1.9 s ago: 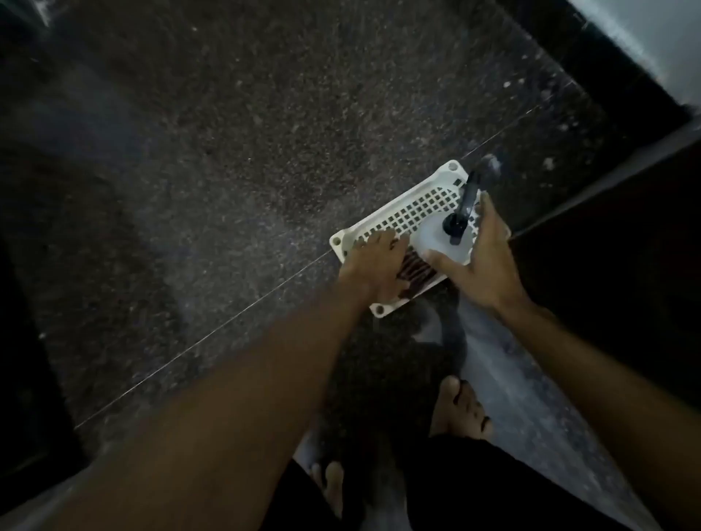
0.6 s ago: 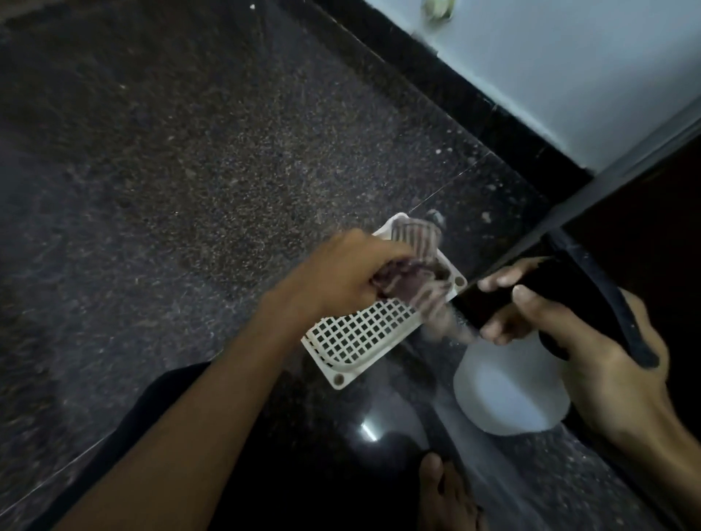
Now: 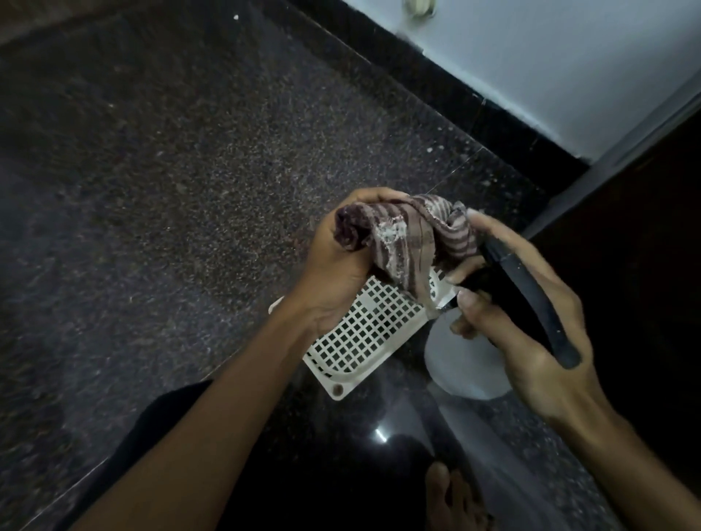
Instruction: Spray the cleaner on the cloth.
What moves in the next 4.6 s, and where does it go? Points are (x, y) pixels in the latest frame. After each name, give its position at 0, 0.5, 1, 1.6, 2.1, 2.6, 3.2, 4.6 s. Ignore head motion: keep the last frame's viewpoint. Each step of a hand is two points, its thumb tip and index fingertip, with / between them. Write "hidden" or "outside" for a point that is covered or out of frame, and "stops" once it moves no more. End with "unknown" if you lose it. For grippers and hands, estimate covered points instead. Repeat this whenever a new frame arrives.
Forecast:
translucent spray bottle with black trigger: (484, 334) (473, 347) (438, 365) (471, 418) (462, 414) (470, 420) (457, 445) (460, 413)
maroon striped cloth: (403, 235) (413, 251) (417, 251) (417, 253) (411, 259) (411, 263) (401, 263) (414, 281)
left hand: (409, 244)/(406, 203) (418, 264)/(416, 248) (418, 245)/(408, 248) (408, 244)/(399, 238) (409, 254)/(402, 246) (402, 253)/(397, 251) (393, 248)/(388, 249) (421, 282)/(415, 267)
right hand: (462, 291)/(466, 230) (458, 282)/(447, 265) (423, 325)/(408, 303) (447, 335)/(445, 339) (437, 326)/(444, 335) (447, 336)/(456, 345) (435, 359)/(437, 372) (434, 327)/(438, 339)

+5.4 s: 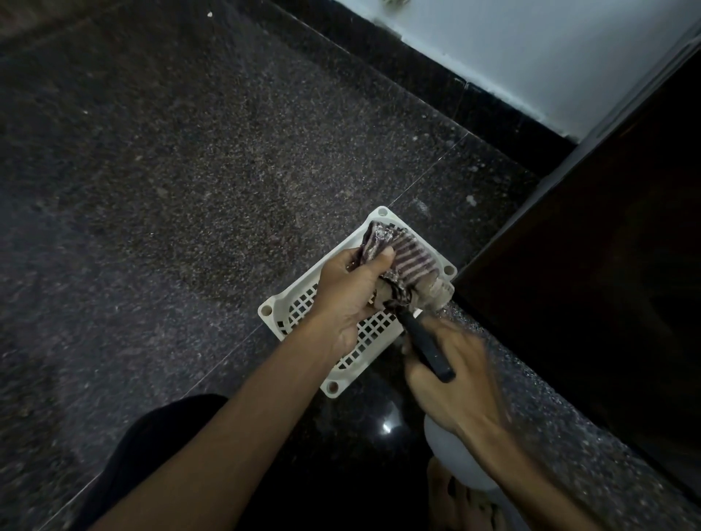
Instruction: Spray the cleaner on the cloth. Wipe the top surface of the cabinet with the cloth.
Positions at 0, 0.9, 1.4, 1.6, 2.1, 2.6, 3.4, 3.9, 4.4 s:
translucent spray bottle with black trigger: (447, 438) (450, 426) (438, 294) (413, 257) (381, 261) (408, 221) stops
maroon striped cloth: (403, 265) (371, 270) (346, 262) (334, 259) (319, 249) (354, 233) (526, 241) hidden hidden
left hand: (395, 249)/(393, 249) (366, 252)/(360, 249) (332, 242)/(327, 240) (320, 240)/(314, 239) (309, 231)/(296, 232) (332, 194)/(324, 203) (527, 210)/(484, 194) unknown
right hand: (416, 357)/(413, 360) (410, 342)/(420, 351) (434, 250)/(427, 232) (417, 205)/(416, 189) (365, 215)/(380, 199) (414, 279)/(419, 250) (557, 263)/(527, 239) unknown

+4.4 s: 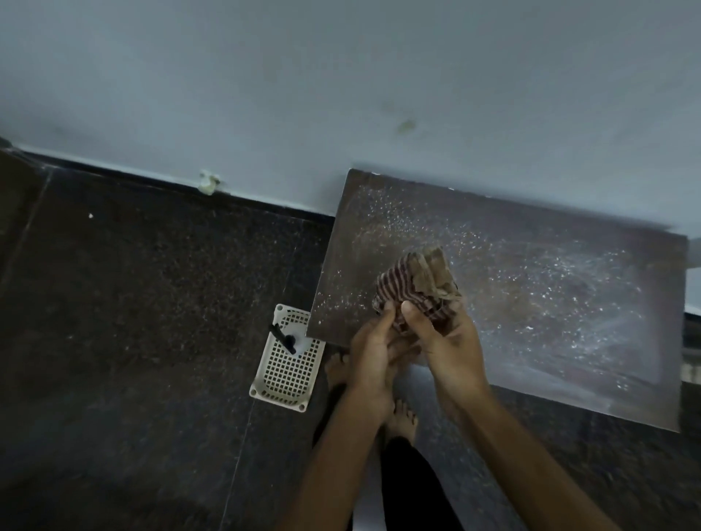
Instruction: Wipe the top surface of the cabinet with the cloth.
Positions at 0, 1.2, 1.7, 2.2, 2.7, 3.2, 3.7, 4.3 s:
maroon striped cloth: (416, 287) (367, 183) (376, 180) (380, 179) (408, 201) (404, 225) (385, 248) (367, 252)
left hand: (396, 304)/(414, 311) (348, 245)/(336, 221) (345, 257)/(336, 246) (347, 263)/(336, 243) (333, 232)/(342, 204) (335, 223)/(362, 183) (358, 209)/(363, 183) (363, 207)/(361, 187)
right hand: (407, 306)/(413, 293) (357, 211)/(360, 179) (365, 199)/(366, 167) (371, 199)/(372, 167) (415, 222)/(412, 191) (416, 255)/(409, 222) (398, 271)/(383, 252) (368, 286)/(366, 248)

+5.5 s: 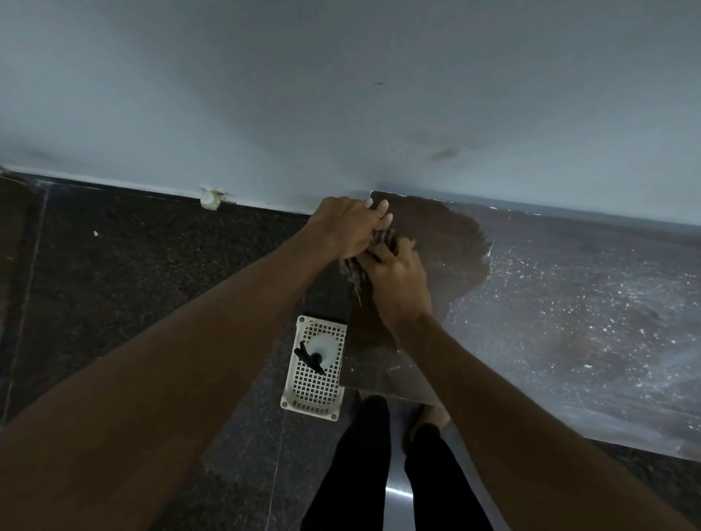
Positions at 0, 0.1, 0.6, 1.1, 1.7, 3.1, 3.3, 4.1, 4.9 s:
maroon striped cloth: (364, 261) (365, 273) (365, 271) (354, 381) (359, 340) (341, 368) (368, 375) (430, 313) (452, 239)
left hand: (371, 224)/(395, 202) (363, 223)/(392, 203) (367, 226)/(392, 204) (373, 240)/(391, 207) (401, 286)/(385, 214) (411, 275)/(389, 213) (411, 279)/(395, 216) (388, 327)/(392, 219) (383, 325)/(391, 216)
right hand: (370, 279)/(364, 247) (371, 301)/(364, 266) (370, 297)/(362, 265) (368, 420)/(345, 384) (363, 368)/(353, 344) (351, 394)/(337, 371) (380, 410)/(365, 382) (451, 349)/(437, 307) (474, 262)/(457, 227)

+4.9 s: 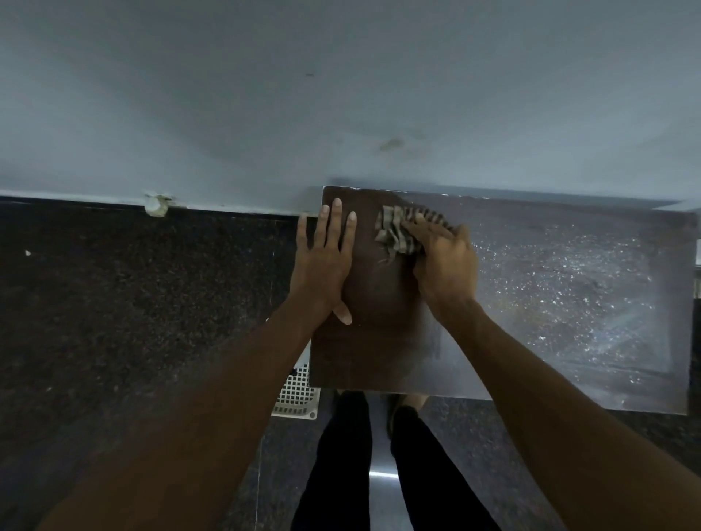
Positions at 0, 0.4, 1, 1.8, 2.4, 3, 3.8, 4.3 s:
maroon striped cloth: (407, 229) (342, 191) (434, 201) (494, 208) (416, 223) (399, 296) (389, 322) (403, 212)
right hand: (430, 250)/(412, 216) (352, 201)/(348, 182) (449, 223)/(444, 191) (515, 232)/(508, 205) (438, 244)/(422, 211) (412, 339)/(400, 297) (399, 366)/(391, 324) (425, 224)/(408, 196)

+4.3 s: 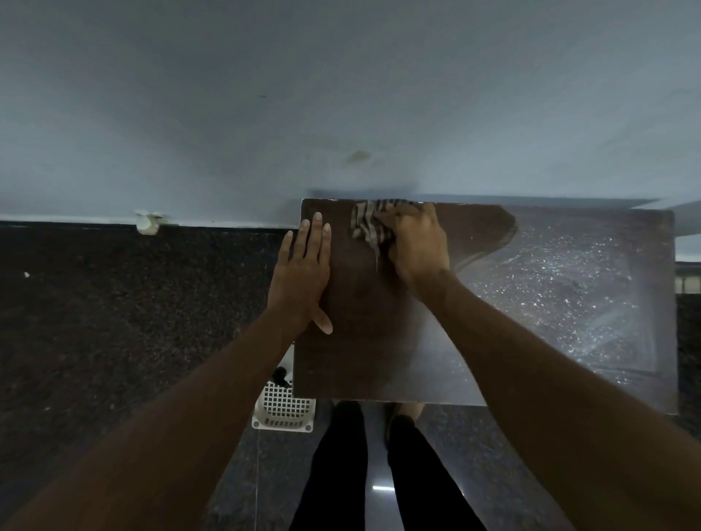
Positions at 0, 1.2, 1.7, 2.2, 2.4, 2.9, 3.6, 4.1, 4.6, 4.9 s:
maroon striped cloth: (379, 221) (337, 347) (429, 265) (407, 415) (407, 408) (338, 377) (356, 332) (371, 312) (346, 379) (424, 349)
left hand: (330, 334)/(321, 222) (307, 326)/(323, 222) (383, 334)/(369, 228) (383, 341)/(378, 237) (383, 341)/(378, 236) (380, 335)/(378, 236) (373, 273)/(384, 233) (363, 251)/(385, 236) (384, 299)/(386, 245) (390, 308)/(388, 244)
right hand: (401, 232)/(383, 205) (344, 390)/(335, 349) (449, 296)/(435, 258) (415, 433)/(402, 410) (428, 434)/(404, 401) (345, 411)/(334, 375) (361, 371)/(361, 329) (385, 346)/(382, 306) (358, 406)/(347, 377) (434, 383)/(427, 346)

